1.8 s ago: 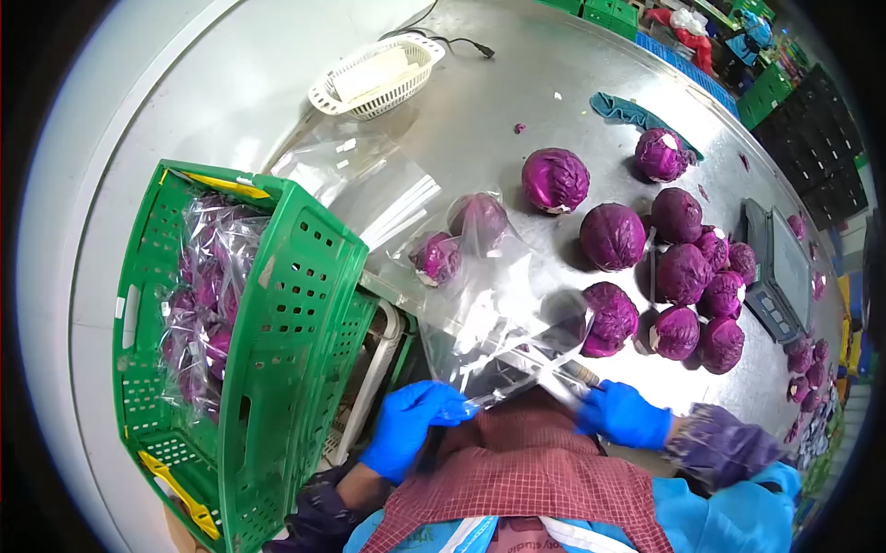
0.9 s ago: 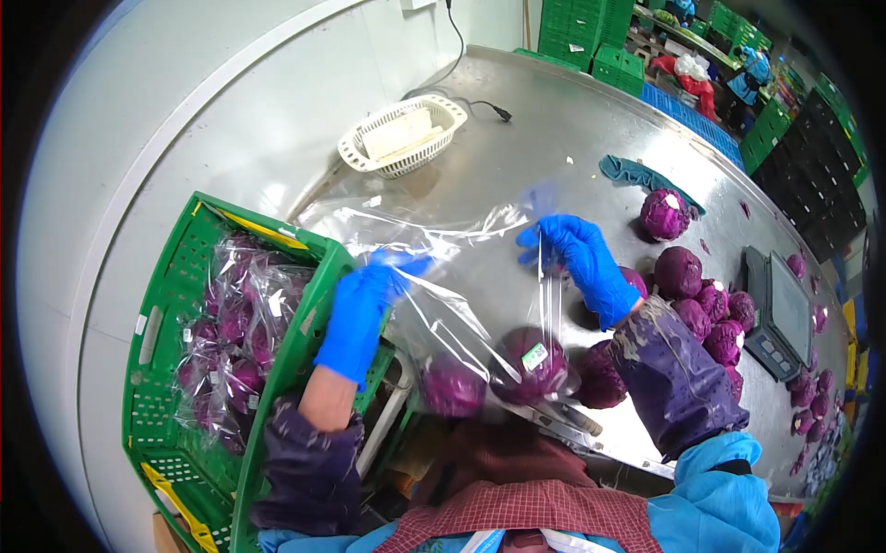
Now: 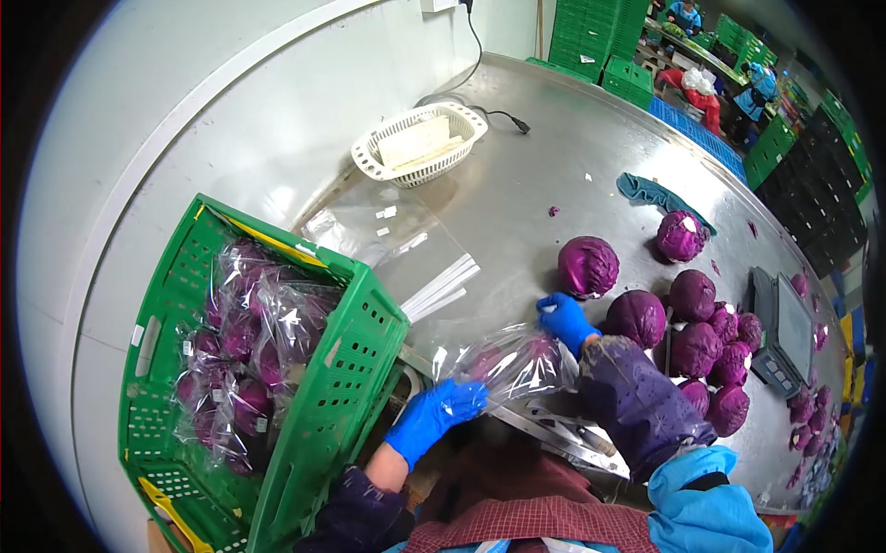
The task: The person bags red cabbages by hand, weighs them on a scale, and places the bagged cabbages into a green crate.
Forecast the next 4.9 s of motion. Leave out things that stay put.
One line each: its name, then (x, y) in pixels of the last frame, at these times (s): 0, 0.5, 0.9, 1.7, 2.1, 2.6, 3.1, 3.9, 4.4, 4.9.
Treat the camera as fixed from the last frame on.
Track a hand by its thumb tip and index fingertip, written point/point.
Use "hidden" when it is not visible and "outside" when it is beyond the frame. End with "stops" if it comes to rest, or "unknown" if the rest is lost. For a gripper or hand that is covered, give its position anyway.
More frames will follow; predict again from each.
clear bag holding two red cabbages: (509, 364) (522, 374) (521, 377) (207, 435) (265, 467) hidden hidden hidden hidden hidden
red cabbage: (731, 364) (731, 364) (731, 364) (731, 364) (731, 364) (731, 364) (741, 356) (758, 341) (722, 379) (737, 370)
clear plastic bag: hidden hidden hidden hidden hidden hidden hidden hidden (417, 249) (447, 239)
left hand: (447, 384)/(470, 383) (516, 352)/(495, 342) (499, 348)/(476, 331) (181, 488)/(196, 450) (251, 486)/(275, 488) unknown
right hand: (538, 308)/(539, 298) (543, 329)/(541, 315) (543, 357)/(532, 333) (195, 395)/(239, 382) (240, 464)/(279, 446) unknown

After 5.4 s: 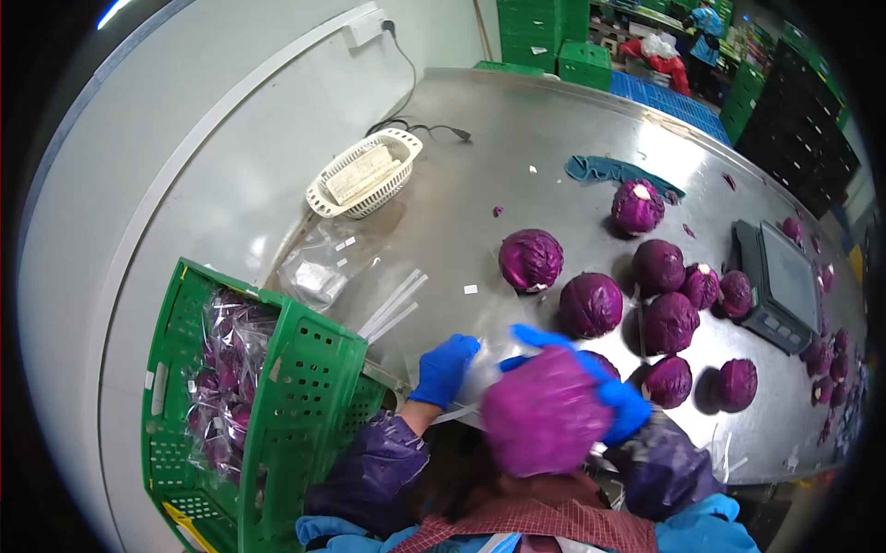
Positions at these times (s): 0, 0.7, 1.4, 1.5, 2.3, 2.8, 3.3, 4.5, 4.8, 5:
red cabbage: (544, 412) (480, 374) (469, 367) (464, 376) (443, 337) (469, 320) (476, 327) stops
small red cabbage: (700, 286) (700, 286) (700, 286) (700, 286) (700, 286) (700, 286) (698, 284) (496, 408) (458, 408) (465, 356)
clear plastic bag: (478, 353) (449, 328) (432, 303) (431, 319) (496, 362) (519, 326) (552, 348) (485, 381) (466, 388) (481, 357)
left hand: (472, 356)/(474, 352) (503, 404)/(495, 366) (439, 403)/(406, 382) (454, 417)/(447, 411) (467, 383)/(467, 387) (445, 289)/(455, 285) (495, 366)/(502, 371) (467, 431)/(460, 457) (468, 428)/(464, 455) (501, 424)/(490, 440)
right hand: (606, 381)/(543, 337) (498, 352)/(487, 350) (508, 341)/(476, 347) (506, 347)/(475, 350) (481, 362)/(503, 331) (553, 353)/(544, 336) (690, 278)/(713, 263) (483, 400)/(482, 374) (469, 390)/(463, 380) (488, 348)/(474, 342)

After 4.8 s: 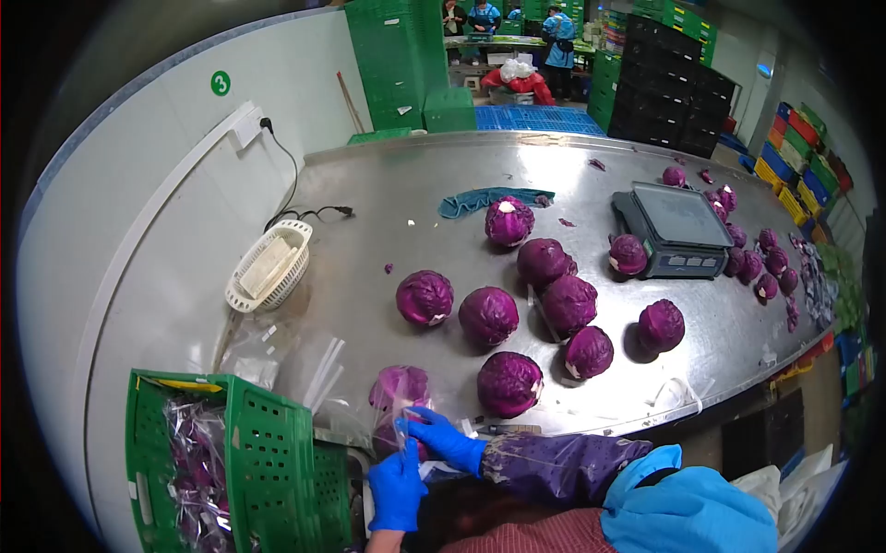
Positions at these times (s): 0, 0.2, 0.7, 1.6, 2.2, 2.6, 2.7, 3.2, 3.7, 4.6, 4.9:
red cabbage: (400, 391) (400, 391) (400, 391) (400, 391) (400, 391) (400, 391) (400, 391) (373, 360) (359, 363) (401, 358) (402, 360)
small red cabbage: (401, 437) (391, 392) (385, 403) (385, 411) (385, 411) (385, 411) (385, 411) (358, 402) (352, 412) (377, 403) (399, 409)
clear plastic bag: (395, 412) (396, 381) (395, 392) (395, 406) (399, 407) (409, 407) (409, 407) (362, 382) (342, 391) (377, 376) (391, 386)
left hand: (407, 442)/(416, 469) (429, 427)/(430, 447) (398, 444)/(407, 456) (401, 483)/(415, 479) (406, 476)/(425, 473) (391, 475)/(379, 455) (393, 461)/(373, 433) (309, 402)/(336, 403) (307, 420)/(328, 415) (314, 400)/(352, 407) (343, 419)/(380, 423)
right hand: (400, 415)/(396, 412) (406, 377)/(395, 378) (383, 420)/(399, 379) (415, 482)/(406, 468) (426, 500)/(420, 487) (611, 467)/(605, 455) (541, 418)/(527, 397) (439, 406)/(422, 345) (347, 388)/(337, 369) (407, 333)/(410, 343) (375, 331)/(383, 318)

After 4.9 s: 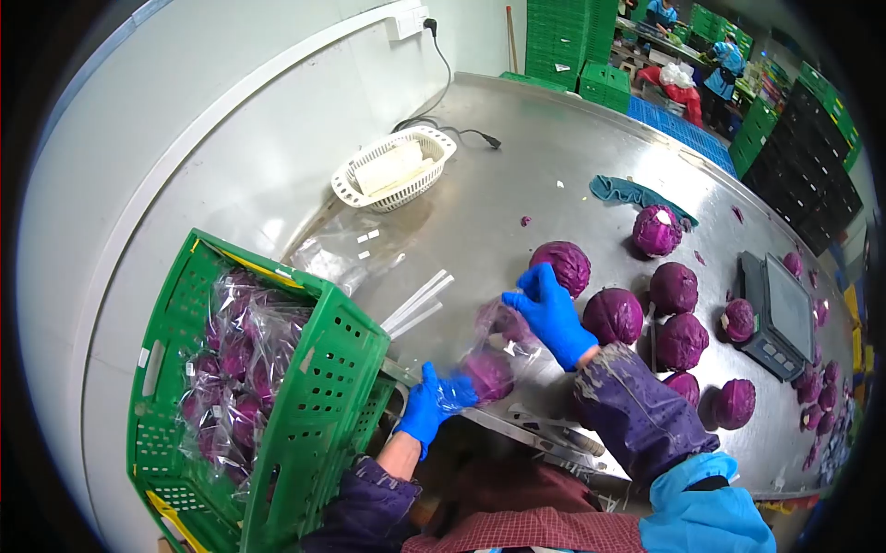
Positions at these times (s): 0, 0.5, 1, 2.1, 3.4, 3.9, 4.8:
red cabbage: (508, 324) (504, 326) (503, 328) (509, 322) (168, 428) (195, 450) hidden
small red cabbage: (486, 375) (481, 377) (492, 375) (498, 370) (164, 474) (178, 461) hidden
clear plastic bag: (498, 353) (492, 348) (500, 349) (501, 350) (144, 463) (174, 462) hidden
left hand: (426, 363)/(460, 381) (441, 366)/(430, 359) (509, 393)/(466, 337) (507, 391)/(452, 350) (125, 495)/(133, 472) (166, 459)/(155, 466) unknown
right hand: (515, 291)/(527, 280) (516, 294)/(516, 284) (516, 293)/(512, 287) (520, 296)/(508, 288) (137, 410)/(161, 422) (173, 456)/(177, 435) unknown

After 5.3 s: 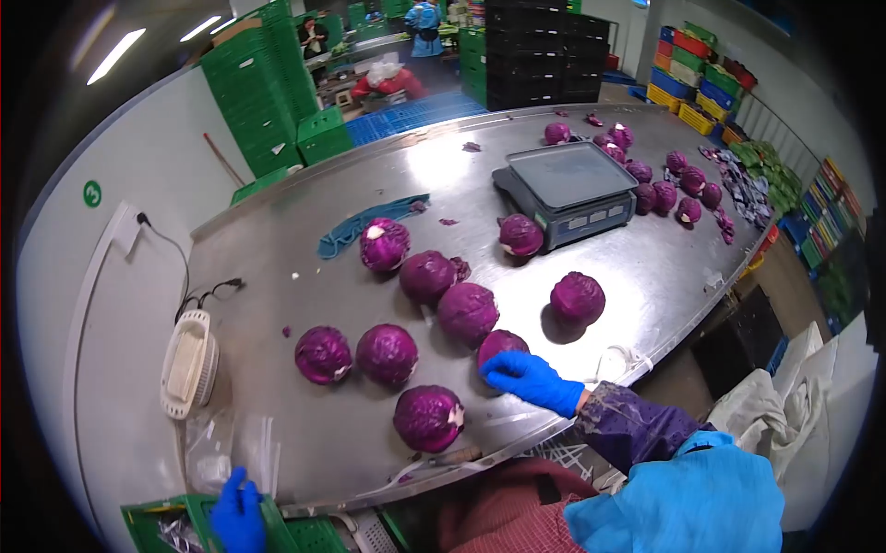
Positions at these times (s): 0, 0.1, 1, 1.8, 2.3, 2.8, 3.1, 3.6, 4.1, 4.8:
small red cabbage: (521, 235) (521, 235) (510, 208) (573, 178) stops
red cabbage: (501, 355) (501, 355) (501, 355) (501, 355) (513, 359) (503, 358) (487, 349) (468, 394) (433, 426) (383, 465)
clear plastic bag: hidden hidden hidden hidden hidden hidden hidden hidden (239, 439) (273, 442)
left hand: (239, 487)/(232, 473) (279, 480)/(271, 468) (336, 486)/(333, 480) (528, 357)/(502, 309) (547, 368)/(539, 313) (530, 325)/(522, 329) (485, 311)/(496, 317) (270, 447)/(274, 446) (258, 448)/(256, 451) (288, 445)/(286, 446)
right hand: (490, 379)/(485, 370) (511, 343)/(509, 326) (508, 223)/(515, 180) (605, 163)/(603, 166) (663, 232)/(652, 236) (668, 261)/(658, 260) (591, 281)/(577, 270) (481, 365)/(458, 377) (435, 405)/(427, 407) (370, 448)/(364, 444)

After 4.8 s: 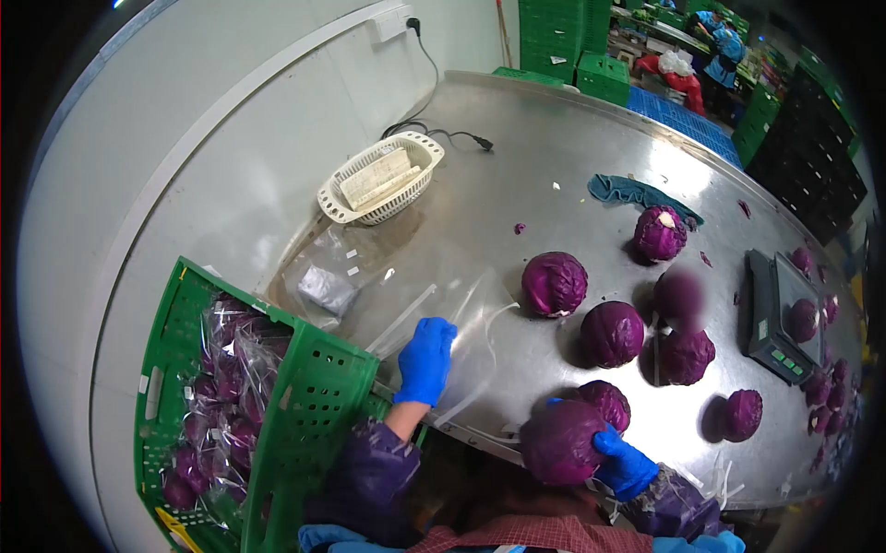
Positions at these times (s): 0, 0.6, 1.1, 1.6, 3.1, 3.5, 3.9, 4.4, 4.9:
small red cabbage: (802, 319) (802, 319) (802, 319) (802, 319) (802, 319) (804, 315) (762, 335) (533, 390) (480, 365)
red cabbage: (563, 442) (490, 403) (506, 366) (490, 368) (496, 326) stops
clear plastic bag: (443, 325) (473, 366) (497, 360) (447, 346) (521, 367) (531, 376) (528, 380) (493, 379) (471, 378)
left hand: (457, 340)/(452, 338) (457, 371)/(461, 364) (512, 398)/(517, 379) (487, 425)/(501, 393) (490, 399)/(470, 398) (501, 405)/(502, 420) (503, 405)/(498, 420) (504, 415)/(484, 426) (520, 439)/(505, 443)
right hand: (597, 432)/(562, 410) (497, 435)/(519, 366) (506, 385)/(530, 331) (488, 388)/(497, 350) (799, 316)/(815, 308) (799, 317)/(820, 304) (783, 336)/(765, 318) (533, 406)/(543, 355) (482, 363)/(496, 333)

